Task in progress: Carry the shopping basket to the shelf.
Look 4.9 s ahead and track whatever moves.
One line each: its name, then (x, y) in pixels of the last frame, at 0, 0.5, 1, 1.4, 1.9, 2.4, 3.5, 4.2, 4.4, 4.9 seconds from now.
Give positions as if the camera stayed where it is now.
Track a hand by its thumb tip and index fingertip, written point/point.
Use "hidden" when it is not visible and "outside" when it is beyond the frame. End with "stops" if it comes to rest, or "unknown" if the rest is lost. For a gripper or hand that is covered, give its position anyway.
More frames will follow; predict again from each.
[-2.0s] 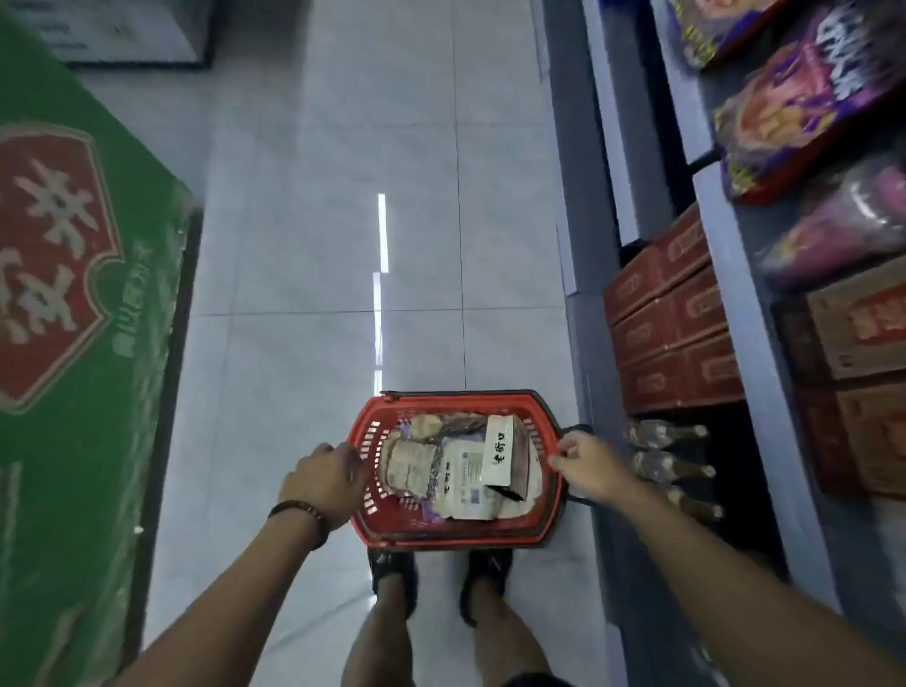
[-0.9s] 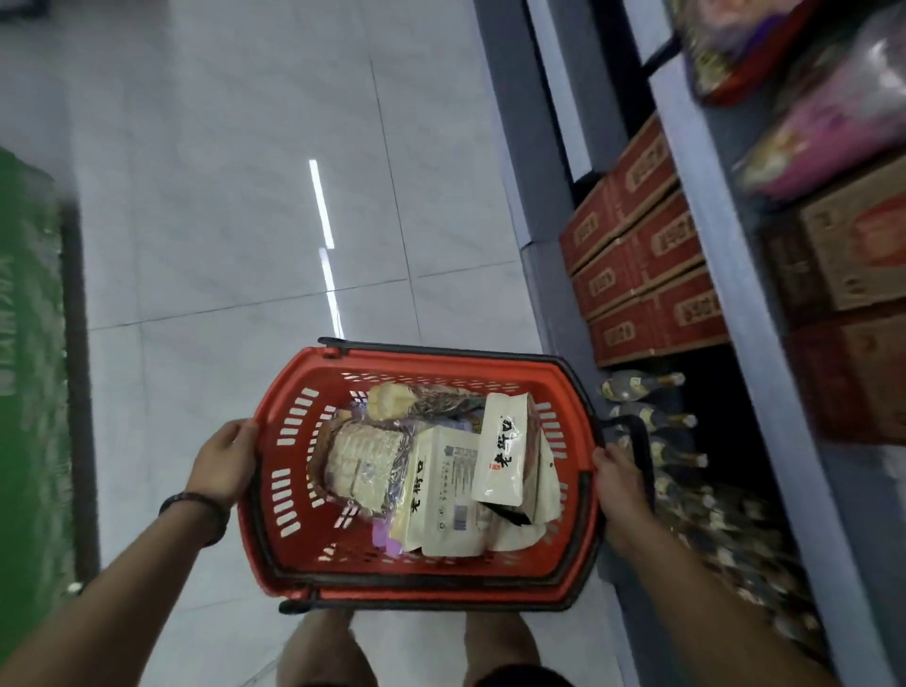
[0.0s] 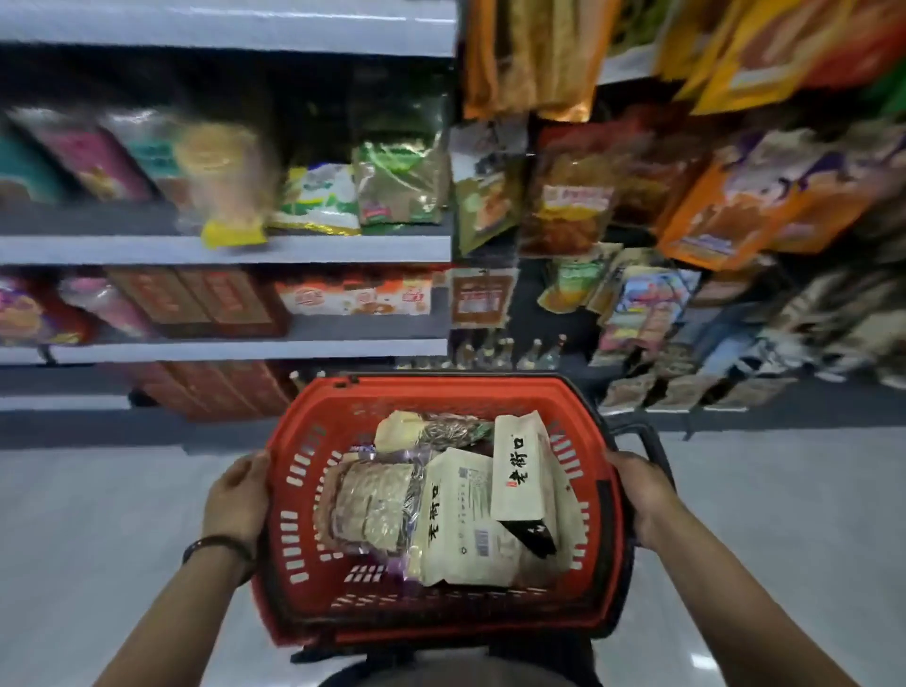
red shopping basket: (443, 510) (888, 546) outside outside outside outside outside outside outside outside
white sunflower seed package: (527, 479) outside outside outside outside outside outside outside outside outside
white sunflower seed package: (467, 520) outside outside outside outside outside outside outside outside outside
transparent seed package with cream edges: (372, 503) (809, 492) outside outside outside outside outside outside outside outside
transparent seed package with cream edges: (436, 431) outside outside outside outside outside outside outside outside outside
left hand: (267, 453)/(282, 466) (746, 383)/(716, 398) outside outside outside outside outside outside outside outside
right hand: (598, 451)/(586, 464) outside outside outside outside outside outside outside outside outside

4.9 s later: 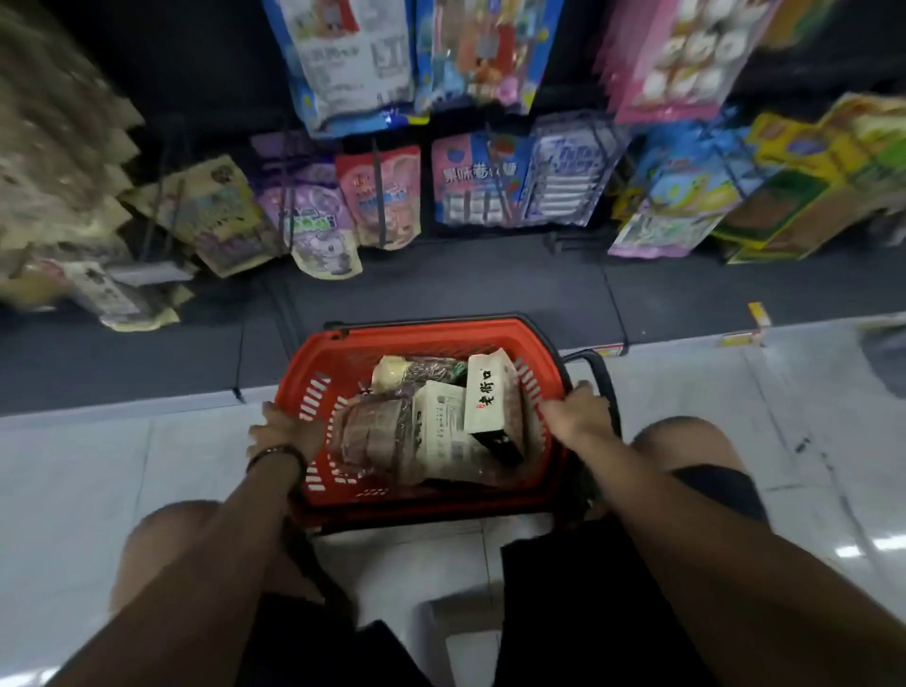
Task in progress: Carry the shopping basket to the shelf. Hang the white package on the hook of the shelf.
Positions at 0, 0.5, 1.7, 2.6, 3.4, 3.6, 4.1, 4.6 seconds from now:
white sunflower seed package: (494, 404) (501, 402) (473, 402) (463, 272) (318, 62) outside outside outside
left hand: (337, 407)/(283, 413) (472, 448)/(465, 442) (476, 404)/(446, 400) (353, 312)/(285, 253) unknown
right hand: (538, 401)/(570, 401) (510, 464)/(503, 452) (510, 423)/(519, 422) (526, 168)/(497, 192) unknown

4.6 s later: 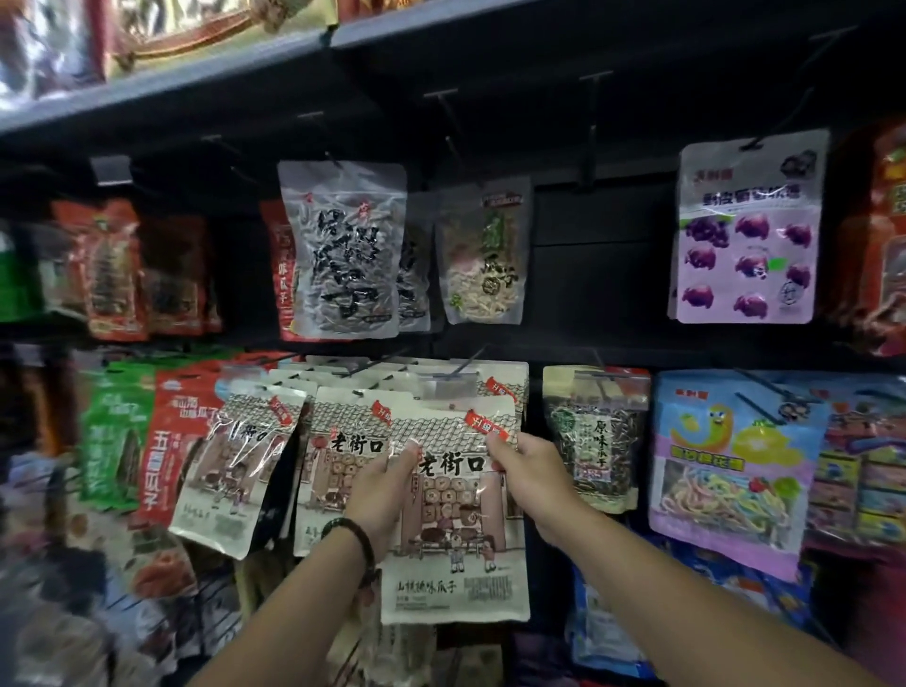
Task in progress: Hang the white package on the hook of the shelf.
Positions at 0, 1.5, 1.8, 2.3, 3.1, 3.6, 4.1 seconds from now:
white sunflower seed package: (454, 510) (465, 466) (452, 449) stops
left hand: (423, 431)/(406, 444) (505, 545)/(477, 487) outside outside outside outside outside
right hand: (492, 433)/(494, 467) (515, 468)/(535, 456) outside outside outside outside outside

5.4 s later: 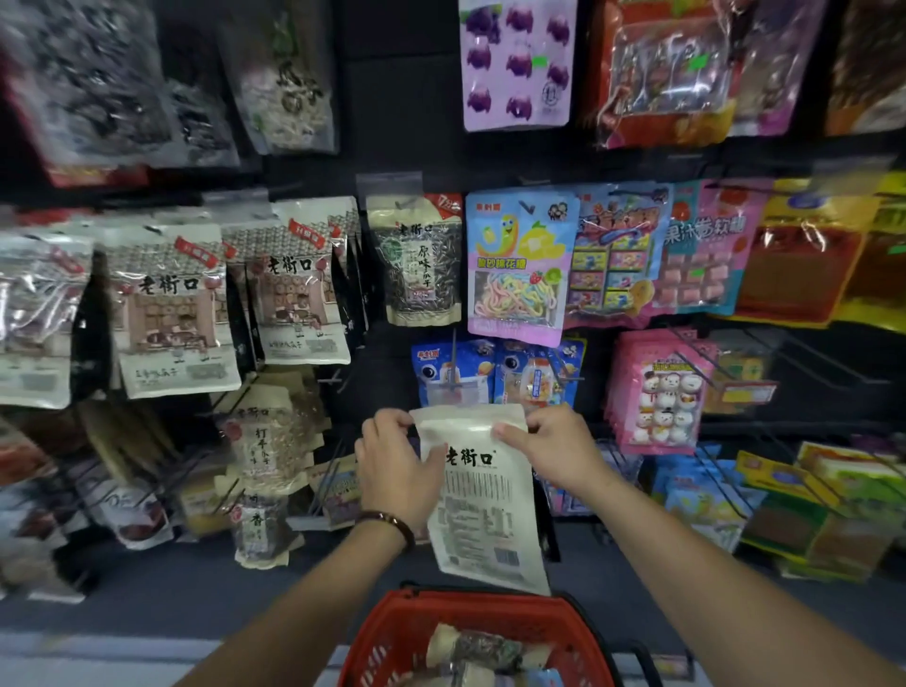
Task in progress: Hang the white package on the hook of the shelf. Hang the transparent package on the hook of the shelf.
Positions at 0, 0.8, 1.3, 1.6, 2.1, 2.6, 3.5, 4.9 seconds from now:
white sunflower seed package: (481, 493) (426, 432) (317, 375) (283, 336) (279, 307) (285, 311) (280, 301) (280, 301)
transparent seed package with cream edges: outside outside outside outside outside outside outside (469, 652)
left hand: (445, 448)/(415, 427) (392, 365)/(399, 381) (279, 280)/(236, 291) (220, 240)/(203, 255) (212, 222)/(201, 228) (232, 228)/(223, 245) (430, 544)/(435, 536) (489, 643)/(485, 671)
right hand: (490, 426)/(516, 458) (448, 348)/(459, 366) (340, 290)/(338, 297) (294, 250)/(314, 275) (280, 221)/(284, 237) (295, 224)/(314, 245) (444, 489)/(450, 488) outside/(479, 678)

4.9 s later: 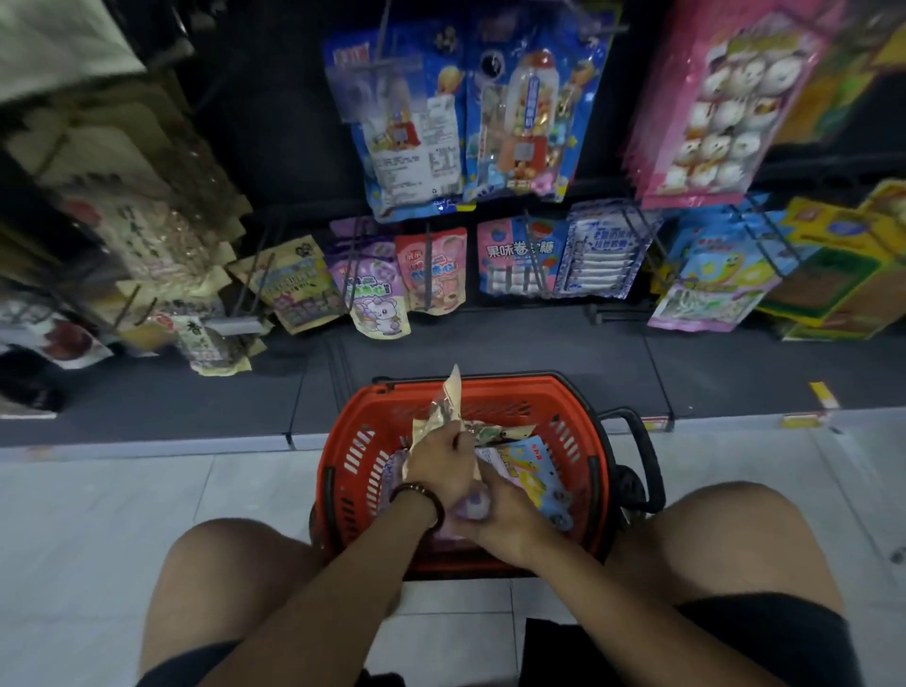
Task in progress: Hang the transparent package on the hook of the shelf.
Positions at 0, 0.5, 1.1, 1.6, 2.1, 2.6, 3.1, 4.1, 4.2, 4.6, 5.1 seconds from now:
transparent seed package with cream edges: (446, 439) (493, 389) (464, 208) outside outside outside outside outside outside outside outside
left hand: (466, 433)/(462, 458) (455, 347)/(429, 337) (433, 227)/(352, 162) outside outside outside outside outside outside (372, 265)/(379, 246) (441, 473)/(442, 459)
right hand: (441, 527)/(458, 461) (522, 369)/(569, 411) (480, 179)/(492, 195) outside outside outside outside outside outside (427, 197)/(422, 164) (511, 491)/(511, 483)

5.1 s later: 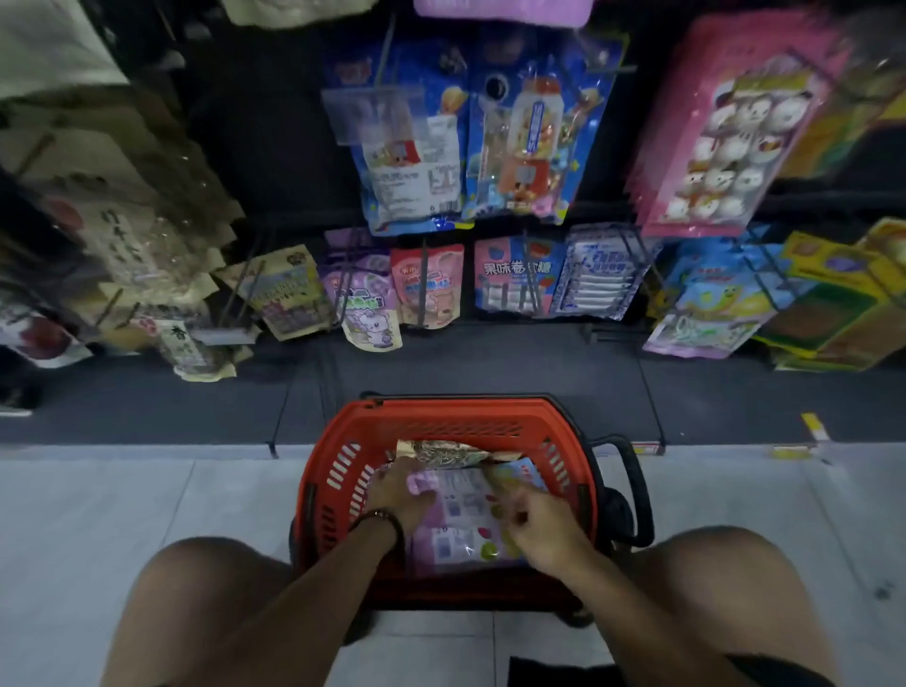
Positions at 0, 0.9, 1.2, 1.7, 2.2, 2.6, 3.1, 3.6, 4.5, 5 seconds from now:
transparent seed package with cream edges: (450, 455) (471, 458) (506, 450) (514, 440) (480, 347) (359, 282) (311, 153) outside outside outside
left hand: (426, 499)/(427, 484) (411, 471)/(434, 444) (429, 490)/(444, 451) (468, 480)/(441, 426) (448, 379)/(427, 336) (397, 290)/(387, 255) (289, 207)/outside outside outside outside
right hand: (497, 522)/(497, 513) (475, 498)/(478, 502) (483, 455)/(477, 480) (501, 462)/(511, 448) (460, 393)/(493, 362) (385, 322)/(393, 209) (331, 260)/outside outside outside outside

